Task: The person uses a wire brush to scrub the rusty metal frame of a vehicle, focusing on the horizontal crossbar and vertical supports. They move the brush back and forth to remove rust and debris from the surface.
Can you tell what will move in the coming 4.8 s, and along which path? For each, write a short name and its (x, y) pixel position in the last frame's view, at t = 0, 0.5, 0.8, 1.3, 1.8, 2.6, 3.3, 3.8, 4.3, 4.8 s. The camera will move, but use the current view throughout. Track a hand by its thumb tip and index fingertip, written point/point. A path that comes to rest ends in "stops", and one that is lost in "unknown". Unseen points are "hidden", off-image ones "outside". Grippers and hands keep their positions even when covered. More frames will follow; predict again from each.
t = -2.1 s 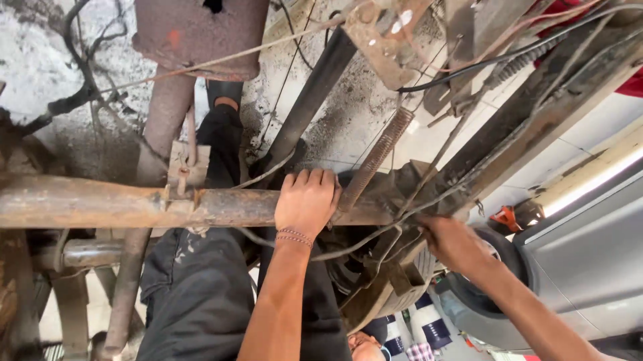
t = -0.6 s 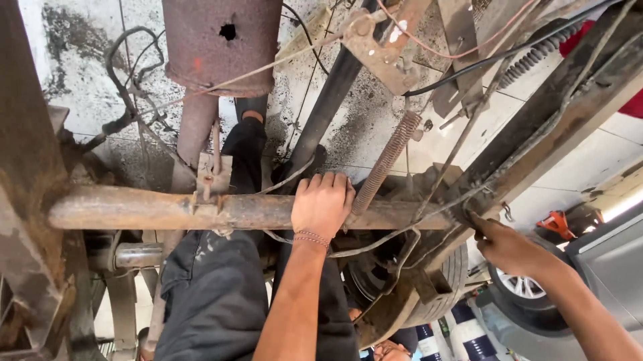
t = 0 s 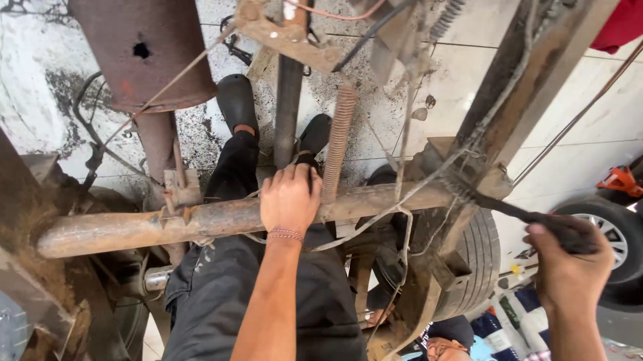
black-handled wire brush: (514, 212) (570, 186) (511, 162) (511, 158) (507, 148) (515, 159) (524, 160) (501, 148) (499, 166) (475, 146)
left hand: (314, 172)/(306, 173) (327, 167)/(315, 171) (327, 161)/(317, 166) (327, 162)/(315, 167) (327, 163)/(315, 168) (331, 157)/(318, 164) (322, 165)/(311, 168) (321, 164)/(310, 166) (315, 165)/(303, 166) (318, 161)/(308, 164)
right hand: (526, 231)/(535, 224) outside/(634, 186) (548, 153)/(505, 166) (545, 151)/(507, 162) (540, 143)/(507, 158) (563, 161)/(517, 170) (562, 149)/(517, 164) (532, 136)/(493, 147) (532, 160)/(487, 169) (509, 148)/(474, 146)

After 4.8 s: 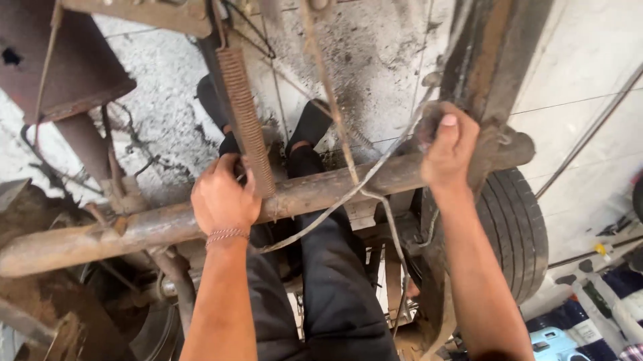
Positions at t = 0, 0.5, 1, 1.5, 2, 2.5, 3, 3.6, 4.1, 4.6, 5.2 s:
black-handled wire brush: (430, 122) (445, 134) (464, 154) (478, 166) (438, 138) (477, 161) (471, 192) (423, 211) (457, 196) (457, 201) (450, 168)
left hand: (246, 158)/(241, 162) (249, 154)/(242, 159) (247, 156)/(241, 160) (244, 155)/(237, 163) (240, 156)/(234, 161) (244, 162)/(236, 167) (244, 161)/(235, 165) (225, 173)/(224, 164) (359, 153)/(346, 151) (365, 169)/(342, 158) (366, 171)/(341, 149)
right hand: (464, 121)/(435, 123) (479, 126)/(453, 139) (494, 137)/(455, 151) (505, 147)/(469, 170) (482, 139)/(451, 144) (499, 148)/(464, 163) (515, 210)/(490, 205) (435, 241)/(436, 227) (461, 221)/(469, 193) (459, 221)/(466, 194) (449, 207)/(454, 181)

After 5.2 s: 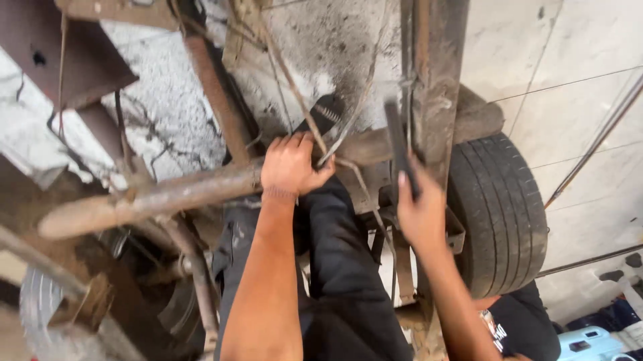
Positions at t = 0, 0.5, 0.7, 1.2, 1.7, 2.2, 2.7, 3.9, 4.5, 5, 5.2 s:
black-handled wire brush: (401, 152) (405, 175) (402, 166) (421, 217) (427, 175) (423, 169) (390, 196) (410, 152) (393, 143) (414, 160) (418, 163)
left hand: (329, 161)/(307, 144) (329, 162)/(306, 144) (328, 162)/(307, 145) (330, 156)/(308, 145) (331, 149)/(313, 136) (331, 144)/(316, 132) (366, 129)/(344, 108) (408, 83)/(398, 86) (293, 184)/(275, 137) (269, 190)/(231, 130) (274, 188)/(235, 129)
right hand: (402, 188)/(407, 165) (402, 187)/(408, 163) (405, 190)/(413, 167) (417, 238)/(423, 219) (423, 195)/(432, 179) (419, 191)/(426, 175) (386, 218)/(391, 203) (409, 159)/(405, 155) (395, 147)/(390, 149) (421, 153)/(419, 161) (426, 147)/(420, 161)

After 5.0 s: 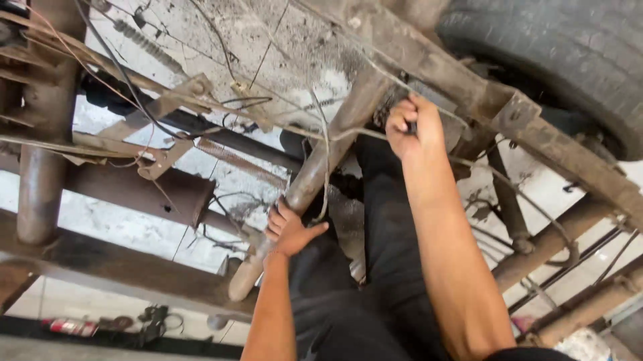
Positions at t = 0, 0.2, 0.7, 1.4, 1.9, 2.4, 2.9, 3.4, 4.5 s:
black-handled wire brush: (406, 118) (408, 118) (407, 112) (392, 132) (388, 109) (404, 101) (406, 155) (373, 134) (395, 202)
left hand: (325, 228)/(274, 204) (327, 224)/(275, 201) (329, 221)/(278, 196) (326, 217)/(277, 195) (324, 220)/(276, 195) (329, 218)/(281, 195) (326, 217)/(276, 196) (327, 218)/(279, 196) (317, 216)/(274, 189)
right hand: (408, 107)/(409, 116) (404, 99)/(408, 116) (405, 90)/(404, 99) (401, 99)/(397, 114) (396, 95)/(393, 104) (402, 96)/(402, 114) (404, 127)/(404, 134) (373, 129)/(381, 116) (392, 221)/(400, 218)

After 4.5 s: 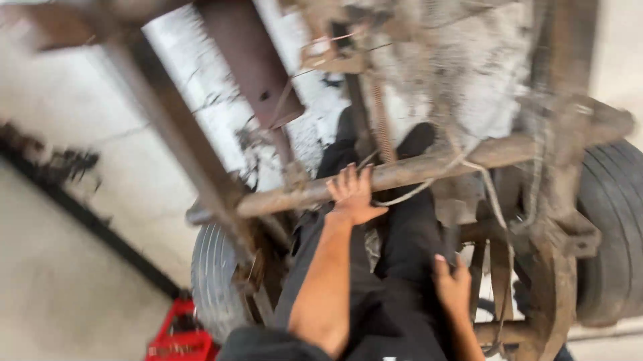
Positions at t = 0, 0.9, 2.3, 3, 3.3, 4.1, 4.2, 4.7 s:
black-handled wire brush: (451, 246) (410, 224) hidden hidden hidden (316, 19) outside outside
left hand: (386, 212)/(366, 165) (266, 166)/(260, 157) (105, 28)/(88, 8) outside outside outside stops
right hand: (441, 257)/(441, 258) (403, 249)/(403, 245) unknown

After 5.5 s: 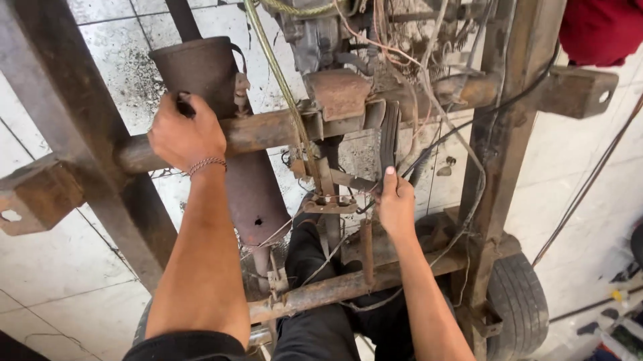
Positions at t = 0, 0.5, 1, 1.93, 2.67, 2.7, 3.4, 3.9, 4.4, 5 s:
black-handled wire brush: (389, 143) (389, 147) (376, 152) (374, 156) (378, 123) (375, 129) (379, 152) (375, 168) (351, 203) (309, 173)
left hand: (182, 98)/(179, 106) (184, 93)/(180, 98) (176, 98)/(169, 104) (166, 110)/(166, 117) (169, 111)/(165, 118) (168, 109)/(164, 116) (167, 103)/(167, 113) (171, 104)/(167, 106) (173, 109)/(171, 110) (179, 107)/(177, 108)
right hand: (388, 169)/(375, 191) (388, 170)/(380, 182) (382, 159)/(370, 182) (378, 181)/(370, 202) (382, 147)/(374, 177) (378, 158)/(372, 186) (382, 176)/(373, 198) (378, 190)/(367, 205) (359, 220)/(356, 240) (315, 197)/(314, 216)

